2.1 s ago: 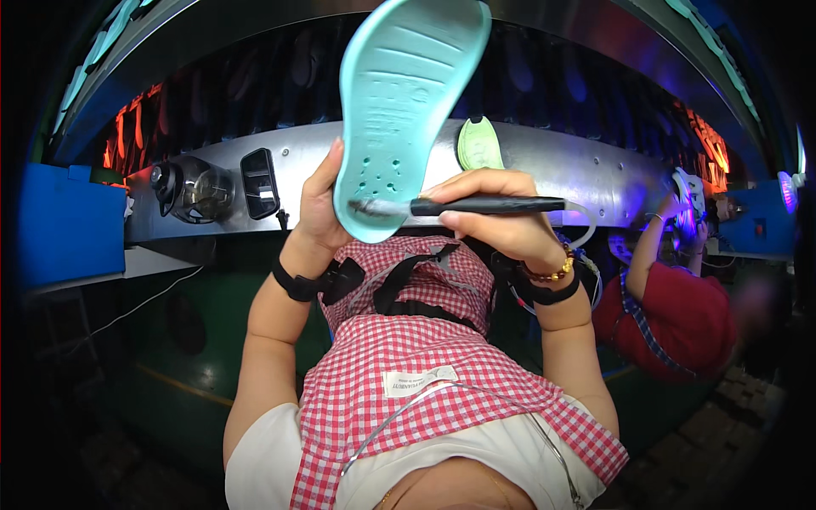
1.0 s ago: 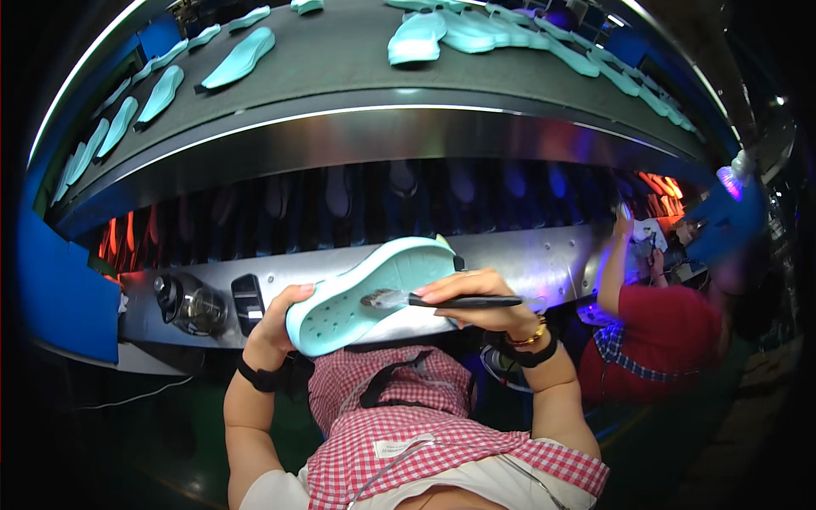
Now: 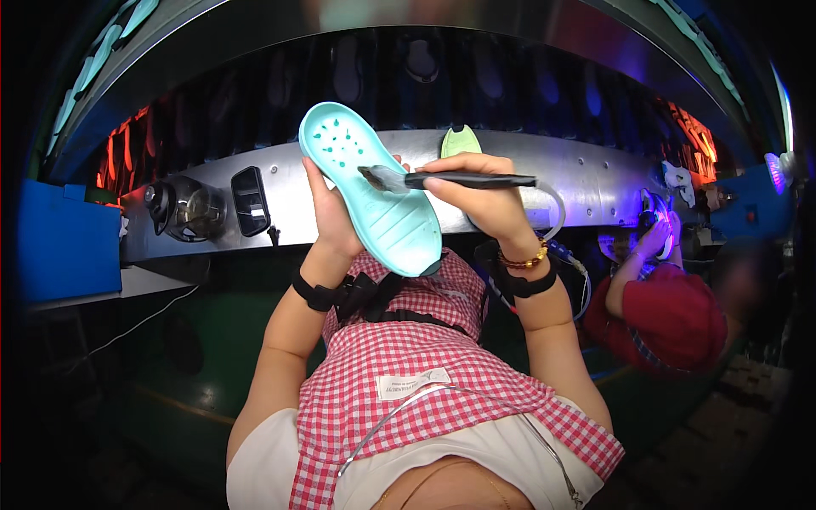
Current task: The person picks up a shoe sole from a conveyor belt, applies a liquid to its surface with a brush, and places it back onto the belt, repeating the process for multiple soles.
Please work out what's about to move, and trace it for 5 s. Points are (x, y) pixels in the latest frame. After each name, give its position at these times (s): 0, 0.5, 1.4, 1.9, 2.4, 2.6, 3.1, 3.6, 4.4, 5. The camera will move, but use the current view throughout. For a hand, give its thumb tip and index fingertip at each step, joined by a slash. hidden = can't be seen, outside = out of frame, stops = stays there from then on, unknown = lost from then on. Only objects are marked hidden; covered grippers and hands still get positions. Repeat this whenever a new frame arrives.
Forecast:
black-handled brush with tube: (446, 180) (438, 214) (444, 217) (428, 200) (437, 194) (445, 188) (448, 228) (482, 234) (485, 172) (529, 208)
turquoise shoe sole: (372, 191) (346, 161) (326, 143) (362, 113) (375, 99) (375, 102) (426, 144) (411, 193) (417, 163) outside
left hand: (305, 156)/(376, 137) (268, 150)/(347, 112) (248, 136)/(331, 101) (297, 157)/(365, 117) (304, 134)/(373, 107) (299, 134)/(357, 110) (358, 126)/(405, 137) (374, 170)/(400, 178) (377, 159)/(411, 161) outside
right hand: (427, 190)/(422, 172) (411, 227)/(398, 208) (438, 236)/(423, 219) (430, 205)/(417, 188) (425, 209)/(408, 188) (435, 207)/(418, 188) (453, 243)/(435, 229) (485, 244)/(462, 237) (486, 170)/(479, 157) (539, 212)/(531, 195)

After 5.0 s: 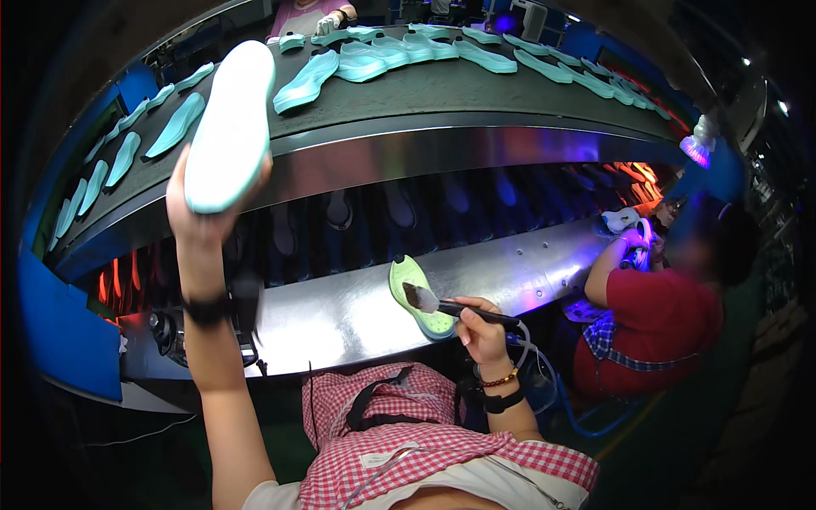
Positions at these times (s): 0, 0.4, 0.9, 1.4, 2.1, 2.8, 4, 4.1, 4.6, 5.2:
black-handled brush with tube: (459, 310) (490, 328) (471, 318) (471, 295) (467, 287) (462, 301) (417, 316) (410, 313) (387, 282) (383, 295)
turquoise shoe sole: (232, 125) (225, 102) (225, 102) (225, 102) (225, 102) (225, 102) (225, 102) (225, 102) hidden hidden
turquoise shoe sole: (306, 82) (306, 82) (293, 97) (364, 57) (472, 61) (286, 99) (364, 327) (368, 325) (362, 328) (355, 322)
turquoise shoe sole: (357, 64) (357, 64) (357, 64) (404, 49) (505, 60) (445, 60) (445, 60) (445, 60) hidden hidden
left hand: (195, 149)/(236, 128) (292, 101)/(284, 66) (307, 101)/(297, 83) (335, 81)/(354, 62) (442, 71)/(462, 71) (305, 95)/(299, 76) (319, 304)/(370, 301) (326, 303)/(372, 296) (322, 305)/(373, 301) (312, 297)/(368, 291)
right hand: (468, 310)/(458, 299) (492, 326)/(486, 318) (472, 318)/(465, 310) (470, 294)/(464, 288) (468, 287)/(462, 281) (464, 303)/(458, 294) (416, 322)/(413, 306) (408, 318)/(402, 306) (377, 283)/(375, 277) (376, 300)/(372, 288)

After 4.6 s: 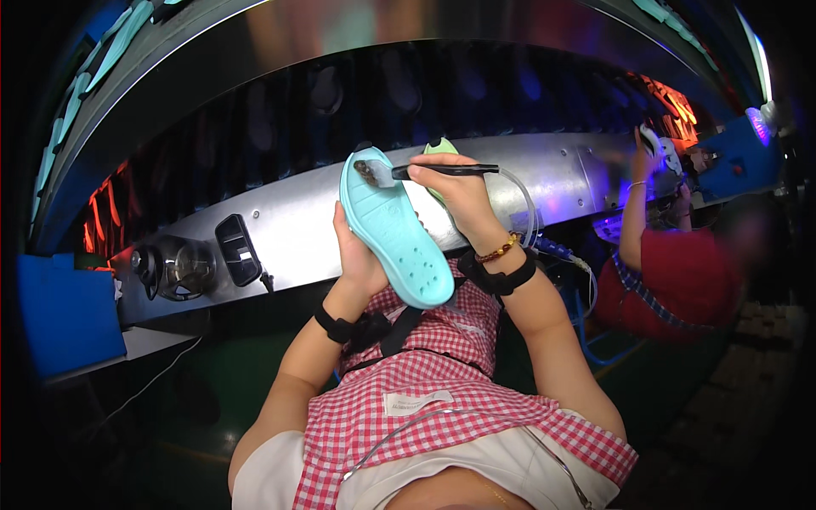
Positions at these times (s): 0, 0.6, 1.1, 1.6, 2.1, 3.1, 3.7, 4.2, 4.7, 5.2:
black-handled brush with tube: (427, 171) (433, 191) (442, 223) (459, 252) (440, 229) (450, 230) (452, 270) (469, 250) (440, 252) (451, 283)
turquoise shoe sole: (393, 229) (388, 225) (337, 197) (309, 192) (313, 198) (350, 143) (416, 215) (385, 238) (354, 236) (332, 227)
left hand: (339, 200)/(406, 194) (328, 193)/(405, 183) (274, 198)/(335, 154) (231, 214)/(308, 146) (259, 201)/(307, 157) (305, 200)/(369, 161) (373, 209)/(406, 206) (317, 227)/(360, 229) (300, 203)/(368, 186) (266, 214)/(330, 177)
right hand: (415, 172)/(411, 163) (423, 198)/(416, 180) (430, 237)/(420, 214) (451, 274)/(435, 254) (423, 242)/(415, 228) (449, 241)/(439, 224) (450, 287)/(432, 279) (467, 265)/(455, 248) (433, 263)/(423, 244) (426, 300)/(410, 282)

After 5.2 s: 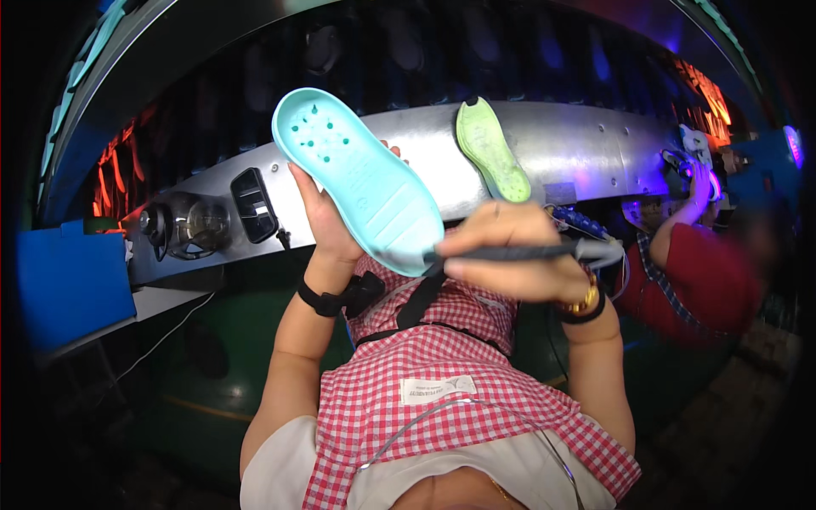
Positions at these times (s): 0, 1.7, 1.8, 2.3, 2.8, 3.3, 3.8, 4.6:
black-handled brush with tube: (491, 254) (468, 210) (484, 219) (492, 232) (527, 239) (529, 212) (523, 126) (542, 168)
turquoise shoe sole: (360, 182) (382, 105) (384, 104) (442, 124) (439, 186) (409, 164) (431, 157) hidden
left hand: (287, 166)/(361, 128) (307, 141)/(367, 108) (310, 137)/(365, 108) (350, 120)/(405, 113) (388, 161)/(421, 155) (357, 153)/(394, 137) (389, 160)/(422, 149) unknown
right hand: (461, 270)/(447, 249) (458, 232)/(444, 205) (473, 239)/(457, 217) (481, 260)/(467, 239) (516, 251)/(489, 245) (522, 226)/(500, 205) (514, 122)/(513, 109) (542, 169)/(534, 156)

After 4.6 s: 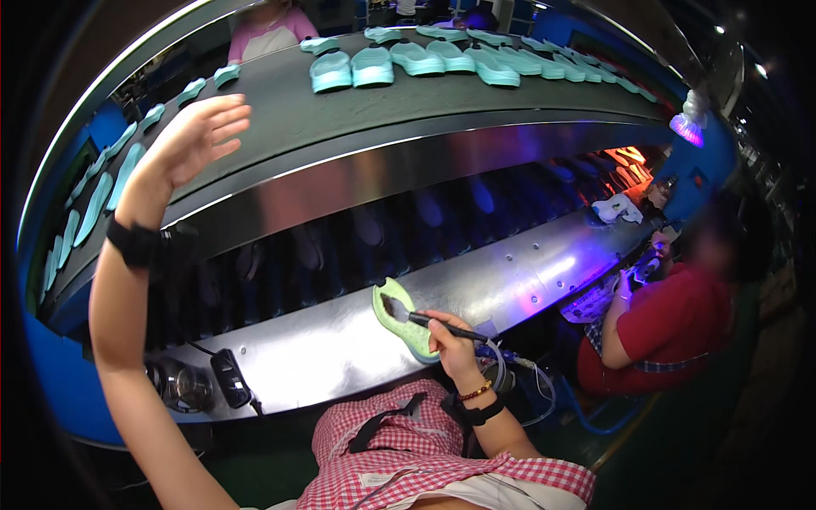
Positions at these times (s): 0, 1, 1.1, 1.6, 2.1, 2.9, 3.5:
black-handled brush with tube: (433, 323) (432, 320) (448, 318) (354, 323) (372, 387) (358, 370) (351, 362)
turquoise shoe sole: (330, 71) (240, 212) (247, 271) (326, 363) (301, 348) (266, 345) (259, 322)
left hand: (232, 96)/(244, 99) (225, 292)/(241, 268) (234, 342)/(263, 305) (282, 348)/(332, 334) (255, 341)/(298, 321) (217, 362)/(255, 312) (224, 354)/(261, 310)
right hand: (431, 324)/(425, 315) (421, 325)/(422, 309) (436, 320)/(434, 306) (349, 326)/(346, 315) (362, 400)/(349, 389) (354, 386)/(339, 370) (354, 373)/(344, 362)

